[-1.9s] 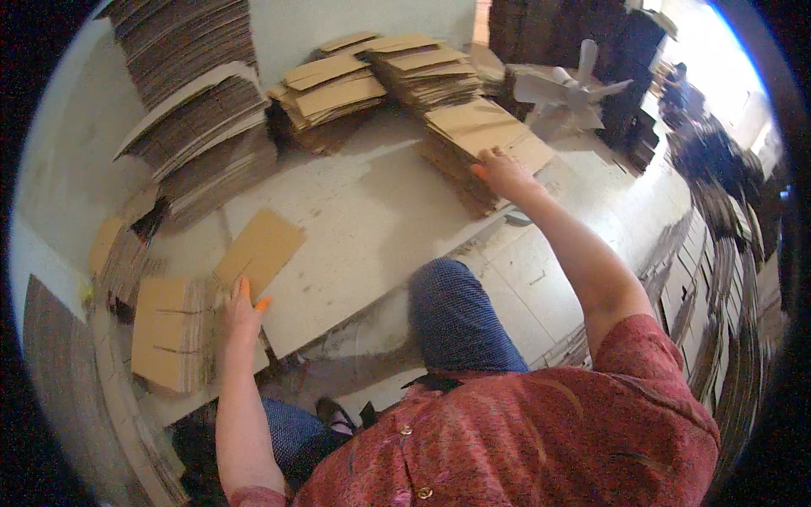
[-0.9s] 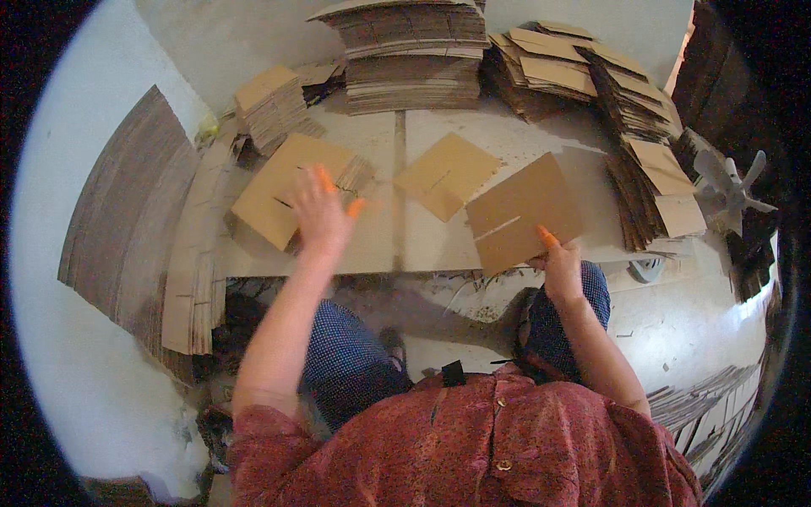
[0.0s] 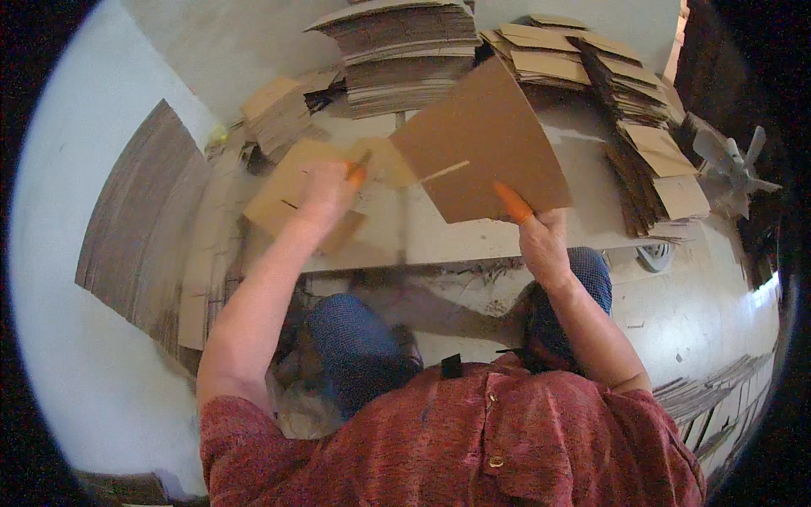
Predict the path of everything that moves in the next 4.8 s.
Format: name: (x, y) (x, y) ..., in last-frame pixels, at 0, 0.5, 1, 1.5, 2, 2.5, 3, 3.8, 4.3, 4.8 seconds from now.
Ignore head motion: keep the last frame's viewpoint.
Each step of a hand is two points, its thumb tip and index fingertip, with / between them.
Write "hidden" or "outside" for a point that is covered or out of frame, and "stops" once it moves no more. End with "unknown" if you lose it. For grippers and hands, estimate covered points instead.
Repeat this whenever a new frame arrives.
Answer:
single-slot cardboard sheet: (484, 150) (500, 164) (542, 157) (555, 139) (555, 139) (555, 139) hidden hidden (576, 146) (576, 154)
single-slot cardboard sheet: (395, 162) (395, 162) (434, 150) (428, 157) (410, 136) (555, 90) (588, 107) (543, 157) (529, 172) (527, 187)
double-slot cardboard sheet: (340, 193) (435, 230) (514, 170) (523, 164) (523, 164) (523, 164) (499, 176) (500, 191) (511, 188) (522, 179)
left hand: (363, 174)/(352, 180) (454, 197)/(440, 205) (436, 163)/(424, 149) (400, 183)/(393, 172) (382, 169)/(381, 160) (486, 170)/(482, 132) (484, 181)/(475, 185) (490, 194)/(491, 183) (498, 196)/(498, 188) (495, 198)/(493, 191)
right hand: (503, 195)/(501, 175) (509, 202)/(511, 204) (550, 183)/(557, 185) (575, 174)/(590, 159) (547, 188)/(551, 167) (562, 123)/(553, 120) (588, 161)/(584, 159) (554, 197)/(557, 203) (548, 206)/(552, 208) (560, 205)/(572, 206)

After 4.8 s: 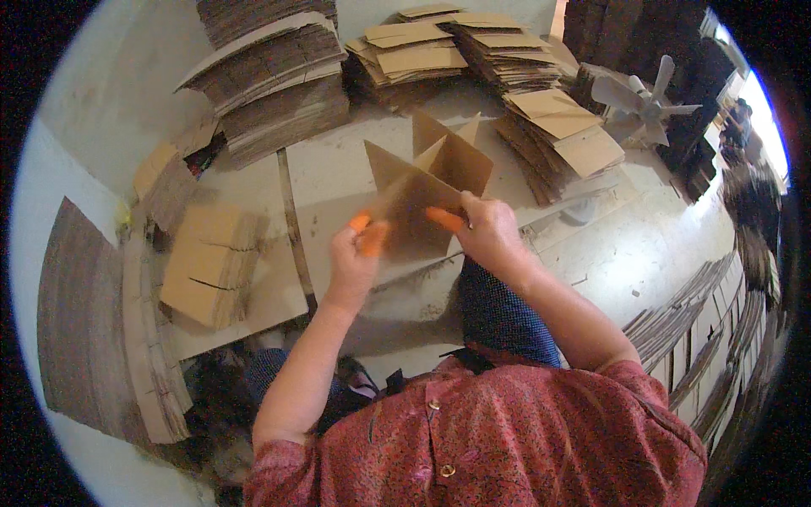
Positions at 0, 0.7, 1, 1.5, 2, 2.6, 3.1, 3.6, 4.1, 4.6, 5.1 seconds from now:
single-slot cardboard sheet: (454, 152) (473, 147) (553, 46) hidden hidden hidden hidden hidden hidden hidden hidden
single-slot cardboard sheet: (416, 196) (476, 181) (583, 99) (577, 131) (568, 124) stops
double-slot cardboard sheet: (405, 193) (472, 168) (569, 75) hidden hidden hidden hidden hidden hidden hidden hidden
stack of double-slot cardboard sheets: (210, 266) (210, 266) (210, 266) (210, 266) (202, 269) (198, 280) stops
tall stack of single-slot cardboard sheets: (165, 184) (165, 184) (165, 184) (165, 184) (165, 184) (165, 184) (177, 191) (223, 166) (227, 164) (233, 165) (309, 152)
left hand: (379, 223)/(378, 214) (476, 242)/(461, 194) (374, 283)/(362, 249) (214, 323)/(190, 331) (205, 301)/(199, 307) (164, 329)/(140, 329) (151, 212)/(169, 215) (200, 184)/(216, 191) (199, 175)/(218, 190) (210, 172)/(234, 186) (273, 177)/(287, 195)
right hand: (452, 208)/(466, 204) (502, 199)/(492, 173) (577, 130)/(573, 97) (525, 152)/(533, 128) (261, 211)/(274, 199) (227, 208)/(245, 205) (207, 176)/(217, 177) (259, 153)/(267, 155) (265, 128)/(261, 143) (275, 122)/(267, 150) (358, 151)/(358, 165)

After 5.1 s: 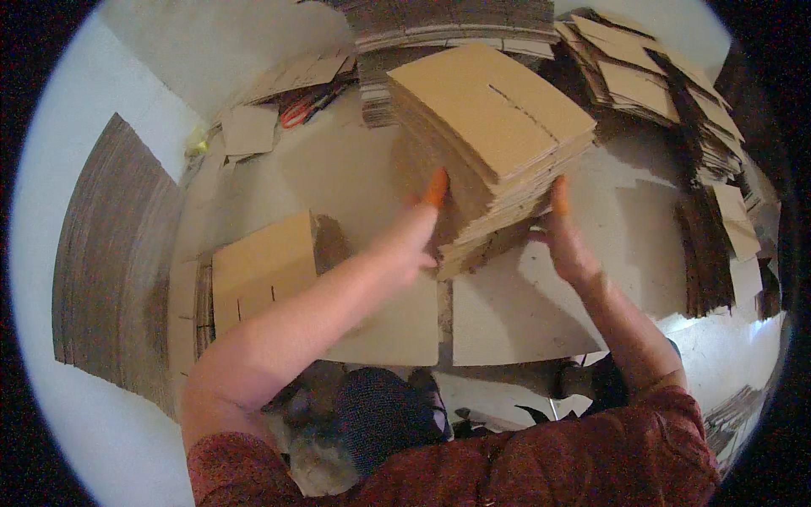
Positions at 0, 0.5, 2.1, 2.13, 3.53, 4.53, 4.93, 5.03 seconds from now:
tall stack of single-slot cardboard sheets: (492, 152) (496, 148) (406, 120) stops
single-slot cardboard sheet: hidden (498, 99) (416, 66) (404, 63) (601, 342) (632, 342) (677, 331) (651, 336)
double-slot cardboard sheet: hidden (282, 277) (282, 277) (282, 277) (274, 247) (321, 280) (503, 406) (522, 428)
left hand: (439, 172)/(438, 192) (359, 349)/(327, 281) (383, 102)/(397, 88) (369, 97)/(383, 83) (307, 256)/(295, 238) (345, 288)/(336, 279) (517, 352)/(501, 352) (541, 365)/(524, 369)
right hand: (561, 183)/(535, 186) (515, 220)/(513, 212) (459, 216)/(474, 189) (467, 238)/(477, 210) (609, 377)/(601, 367) (630, 385)/(626, 378) (655, 400)/(660, 381) (643, 390)/(645, 372)

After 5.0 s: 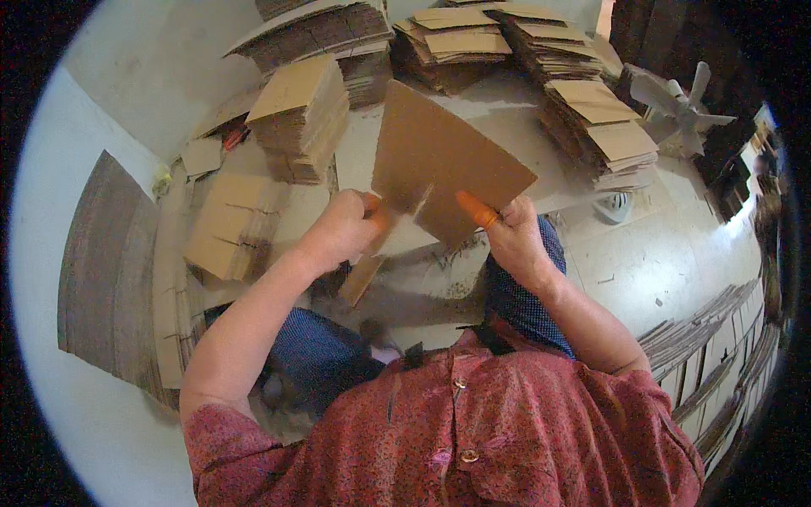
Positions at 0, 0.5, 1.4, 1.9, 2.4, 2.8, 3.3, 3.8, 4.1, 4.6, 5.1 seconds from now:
single-slot cardboard sheet: (446, 162) (437, 157) (444, 156) (445, 145) (445, 145) (460, 199) (467, 175) (475, 150) (469, 171) (576, 9) hidden
double-slot cardboard sheet: (373, 253) (391, 237) (421, 181) (419, 172) (419, 172) (411, 200) (411, 206) (439, 171) (462, 182) (595, 31) hidden
single-slot cardboard sheet: (290, 87) (290, 87) (293, 85) (298, 86) (487, 77) (470, 90) (450, 145) (438, 189) (455, 189) (611, 51) (611, 116)
left hand: (386, 219)/(380, 229) (390, 203)/(393, 206) (293, 116)/(282, 96) (286, 102)/(288, 93) (420, 196)/(395, 147) (402, 207)/(400, 196) (405, 212)/(406, 196) (360, 200)/(390, 171) (442, 212)/(469, 178) (403, 208)/(392, 175) (298, 116)/(293, 94)
right hand: (469, 206)/(462, 192) (460, 194)/(456, 183) (460, 173)/(468, 180) (513, 135)/(514, 114) (522, 110)/(516, 94) (499, 148)/(496, 141) (474, 197)/(473, 193) (512, 180)/(520, 154) (464, 187)/(463, 171) (622, 106)/(620, 67) (588, 141)/(590, 118)

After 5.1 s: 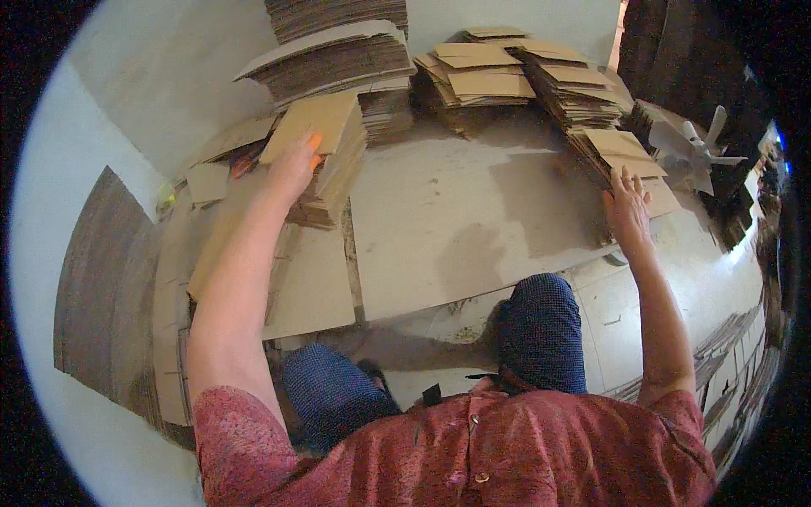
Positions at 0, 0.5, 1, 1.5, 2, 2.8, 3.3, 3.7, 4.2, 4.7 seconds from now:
single-slot cardboard sheet: (310, 127) (316, 110) (451, 240) (427, 249) (431, 241) (449, 212) (469, 205) (481, 199) stops
double-slot cardboard sheet: (231, 268) (228, 266) (225, 265) (236, 253) (371, 331) (388, 291) (438, 218) (448, 221) (448, 221) (440, 245)
single-slot cardboard sheet: hidden hidden (309, 125) (309, 125) (309, 125) (309, 125) (311, 125) (315, 114) (325, 89) (516, 132)
left hand: (316, 154)/(312, 130) (314, 138)/(319, 127) (262, 267)/(236, 260) (247, 252)/(238, 262) (390, 271)/(384, 273) (390, 239)/(392, 246) (330, 162)/(307, 138) (315, 139)/(311, 135) (313, 127)/(310, 113) (428, 247)/(418, 228)
right hand: (611, 196)/(614, 172) (476, 234)/(473, 218) (483, 259)/(481, 253) (461, 276)/(464, 278) (458, 266)/(455, 252) (471, 254)/(476, 254) (484, 221)/(496, 234) (523, 193)/(534, 175) (511, 165)/(490, 156) (551, 192)/(546, 185)

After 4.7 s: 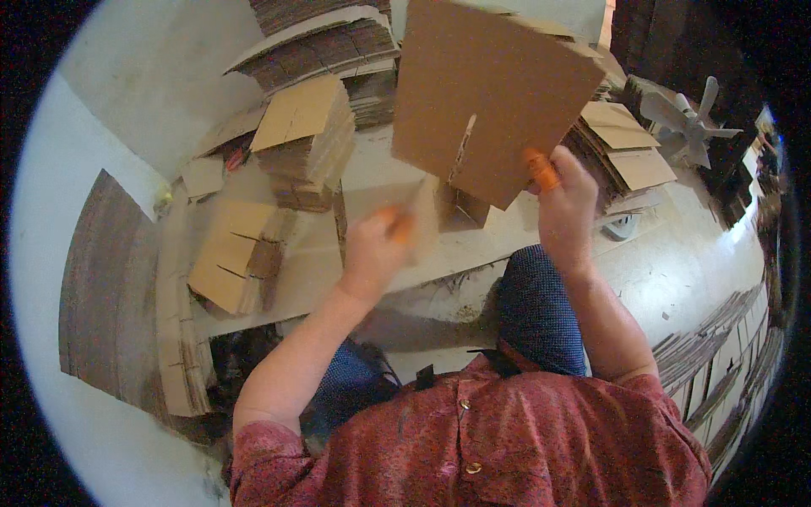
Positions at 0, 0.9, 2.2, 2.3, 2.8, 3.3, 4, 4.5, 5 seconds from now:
single-slot cardboard sheet: (471, 208) hidden (482, 163) (495, 115) hidden hidden hidden hidden hidden
double-slot cardboard sheet: (424, 218) (419, 228) (485, 184) (504, 148) hidden hidden hidden hidden hidden
single-slot cardboard sheet: (489, 99) (455, 169) (482, 196) (516, 182) (622, 141) stops
single-slot cardboard sheet: (297, 112) (297, 112) (297, 112) (297, 112) (301, 109) (297, 106) (427, 216) (382, 189) (420, 194)
double-slot cardboard sheet: (229, 253) (229, 253) (229, 253) (229, 253) hidden hidden (226, 251) (226, 242) (366, 271)
left hand: (413, 221)/(402, 203) (412, 226)/(407, 217) (496, 233)/(484, 191) (477, 234)/(463, 190) (308, 142)/(301, 120) (291, 123)/(292, 119) (256, 263)/(238, 262) (258, 233)/(249, 235) (386, 234)/(383, 245)
right hand: (531, 157)/(525, 151) (490, 214)/(491, 217) (493, 215)/(487, 187) (539, 195)/(536, 160) (600, 171)/(604, 147) (487, 199)/(492, 173) (461, 243)/(469, 244) (428, 239)/(427, 239) (453, 229)/(464, 238)

